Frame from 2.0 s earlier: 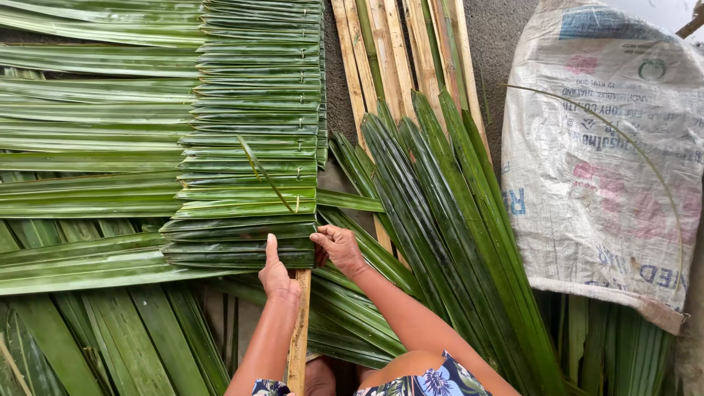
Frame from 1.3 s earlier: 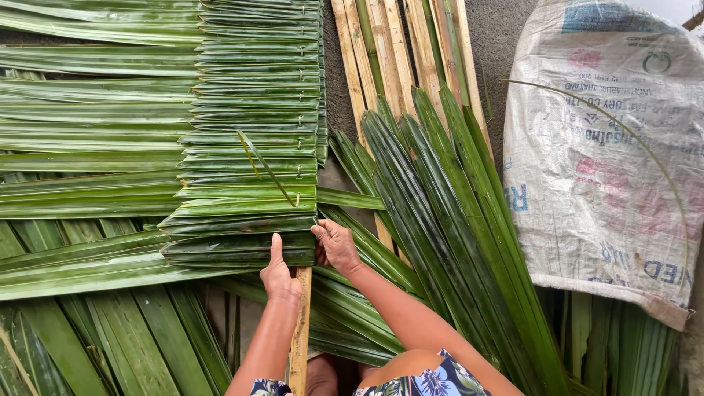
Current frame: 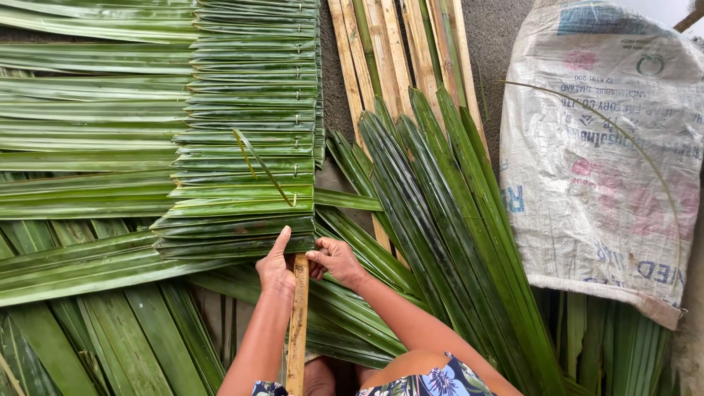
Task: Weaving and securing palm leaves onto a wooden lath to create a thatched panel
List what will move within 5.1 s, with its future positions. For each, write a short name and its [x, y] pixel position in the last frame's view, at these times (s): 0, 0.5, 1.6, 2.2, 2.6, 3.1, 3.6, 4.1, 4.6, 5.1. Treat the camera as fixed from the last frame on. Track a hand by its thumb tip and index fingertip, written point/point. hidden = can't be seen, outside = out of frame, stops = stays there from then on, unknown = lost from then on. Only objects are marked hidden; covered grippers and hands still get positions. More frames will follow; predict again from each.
thatched palm panel on wooden lath: [251, 137] [251, 135] [245, 136] [247, 136] [245, 132] [239, 131] [235, 127] [237, 129] [237, 128] [237, 120]
left hand: [298, 224]/[290, 239] [284, 221]/[276, 230] [286, 224]/[275, 223] [258, 211]/[270, 210] [284, 201]/[275, 222] [279, 198]/[264, 226] [276, 200]/[270, 222] [280, 204]/[275, 227] [274, 204]/[266, 230] [271, 201]/[266, 222]
right hand: [306, 254]/[306, 251] [303, 206]/[301, 211] [289, 201]/[294, 203] [284, 204]/[291, 201] [282, 198]/[292, 197] [299, 200]/[298, 202] [299, 225]/[300, 228] [301, 224]/[295, 231] [300, 219]/[300, 217] [297, 244]/[295, 234]

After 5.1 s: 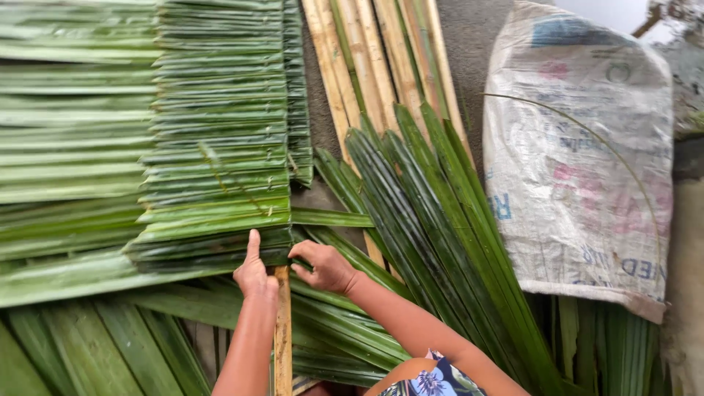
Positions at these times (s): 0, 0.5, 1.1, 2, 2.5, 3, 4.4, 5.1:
thatched palm panel on wooden lath: [220, 145] [219, 144] [220, 143] [230, 94] [221, 125] [209, 153] [218, 163] [219, 161]
thin stitching strip: [236, 184] [236, 184] [236, 184] [236, 184] [236, 184] [236, 184] [285, 265] [272, 304]
left hand: [260, 224]/[256, 245] [264, 224]/[261, 243] [263, 228]/[254, 239] [257, 241]/[266, 247] [255, 233]/[254, 250] [254, 233]/[245, 254] [266, 228]/[260, 244] [264, 231]/[260, 246]
right hand: [289, 267]/[287, 256] [292, 263]/[289, 251] [267, 225]/[270, 217] [267, 240]/[288, 232] [262, 233]/[273, 231] [283, 215]/[284, 202] [268, 220]/[270, 221] [265, 227]/[272, 231]

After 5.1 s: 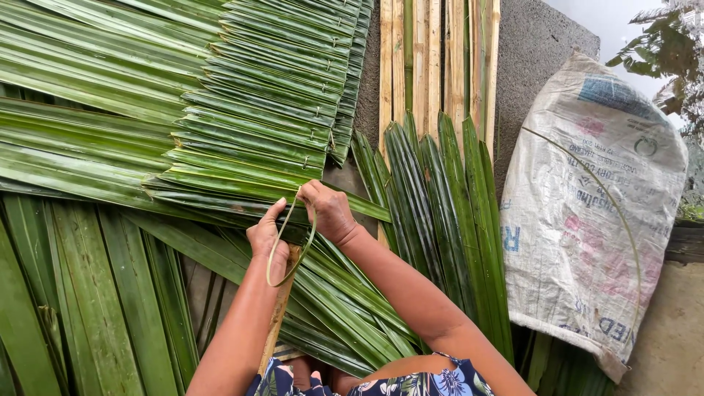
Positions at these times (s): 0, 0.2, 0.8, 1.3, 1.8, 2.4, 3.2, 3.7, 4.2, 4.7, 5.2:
thin stitching strip: [286, 273] [290, 259] [304, 187] [303, 189] [305, 185] [304, 184] [277, 212] [261, 215] [266, 219] stops
left hand: [288, 198]/[277, 212] [288, 198]/[278, 212] [288, 195]/[269, 217] [284, 206]/[280, 231] [277, 219]/[278, 232] [291, 200]/[269, 221] [290, 203]/[278, 220] [295, 212]/[275, 224] [298, 214]/[280, 232] [300, 217]/[285, 236] [289, 219]/[279, 226]
right hand: [296, 195]/[302, 200] [295, 196]/[302, 199] [313, 214]/[312, 211] [286, 205]/[290, 208] [285, 202]/[289, 208] [308, 216]/[310, 201] [293, 206]/[294, 201] [307, 209]/[300, 218] [291, 204]/[289, 213] [291, 209]/[293, 215] [289, 215]/[295, 220]

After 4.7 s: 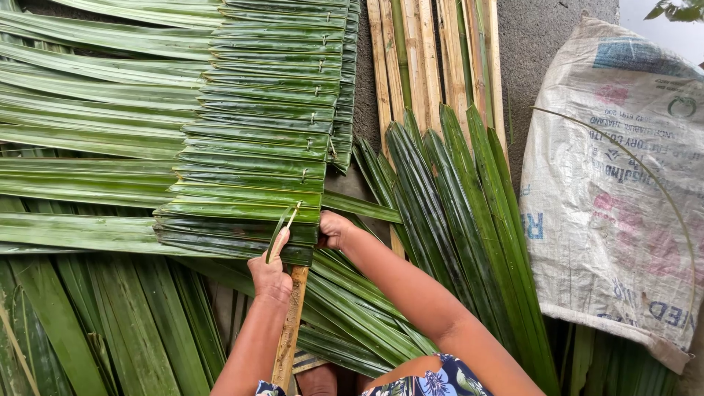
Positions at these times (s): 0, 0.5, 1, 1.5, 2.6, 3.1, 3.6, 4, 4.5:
thatched palm panel on wooden lath: [262, 137] [265, 135] [266, 104] [263, 98] [251, 116] [258, 113] [256, 116] [258, 117] [256, 125]
thin stitching strip: [278, 233] [283, 234] [299, 208] [299, 213] [308, 245] [303, 188] [291, 196] [305, 196] [268, 173]
left hand: [304, 228]/[292, 249] [296, 231]/[288, 238] [291, 210]/[283, 220] [292, 211]/[290, 223] [288, 207]/[281, 224] [277, 197]/[271, 216] [279, 195]/[276, 212] [281, 195]/[275, 210] [291, 205]/[297, 217]
right hand: [301, 220]/[304, 226] [301, 226]/[307, 230] [325, 214]/[324, 210] [300, 226]/[303, 232] [340, 154]/[350, 144] [262, 171]/[259, 167] [254, 189]/[259, 185] [258, 189]/[260, 180] [285, 211]/[293, 232]

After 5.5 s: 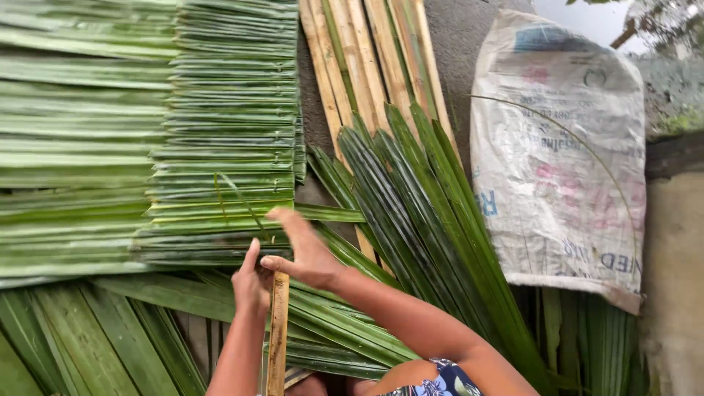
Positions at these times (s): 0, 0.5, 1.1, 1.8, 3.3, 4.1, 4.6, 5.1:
dark green palm leaf: hidden hidden [432, 245] [418, 252] [410, 315] [396, 299] [393, 297] [385, 292]
light green palm leaf: hidden hidden hidden [456, 241] [456, 241] [433, 219] [424, 247] [437, 234]
left hand: [263, 244]/[265, 255] [249, 292]/[237, 279] [217, 292]/[210, 282] [285, 279]/[283, 268] [350, 285]/[332, 298] [350, 275]/[337, 279] stops
right hand: [267, 256]/[269, 218] [393, 349]/[356, 330] [465, 272]/[464, 243] [416, 235]/[437, 213] [414, 304]/[413, 297] [418, 214]/[425, 190] [412, 241]/[410, 234] [412, 235]/[430, 212]

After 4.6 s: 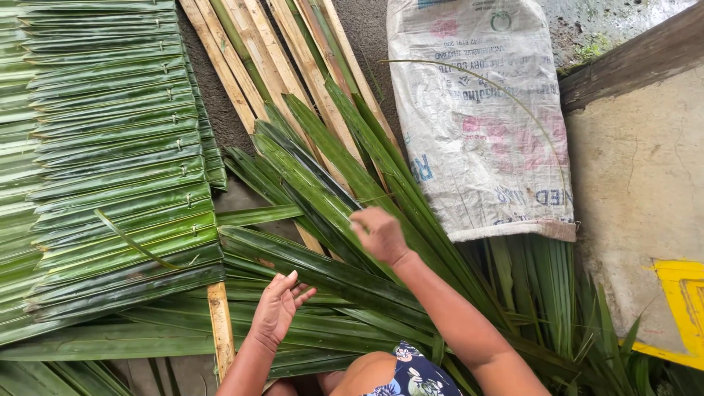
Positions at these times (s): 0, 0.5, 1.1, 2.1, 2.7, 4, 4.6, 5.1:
dark green palm leaf: [347, 284] [338, 281] [339, 276] [359, 274] [355, 272] [292, 283] [331, 292] [337, 290]
light green palm leaf: [363, 229] [374, 213] [380, 204] stops
dark green palm leaf: [336, 189] [336, 189] [338, 234] [305, 321] [286, 328] hidden [287, 306] [293, 300]
left hand: [296, 276]/[284, 284] [297, 275]/[284, 283] [295, 265]/[287, 269] [312, 257]/[307, 250] [315, 252]/[306, 250] [226, 278]/[187, 294] [178, 320]/[169, 336] [190, 313]/[174, 322]
right hand: [354, 225]/[350, 218] [355, 217]/[369, 191] [343, 221]/[357, 198] [381, 258]/[377, 245] [381, 259]/[379, 248] [354, 308]/[361, 298] [282, 299]/[279, 287] [292, 281]/[292, 270]

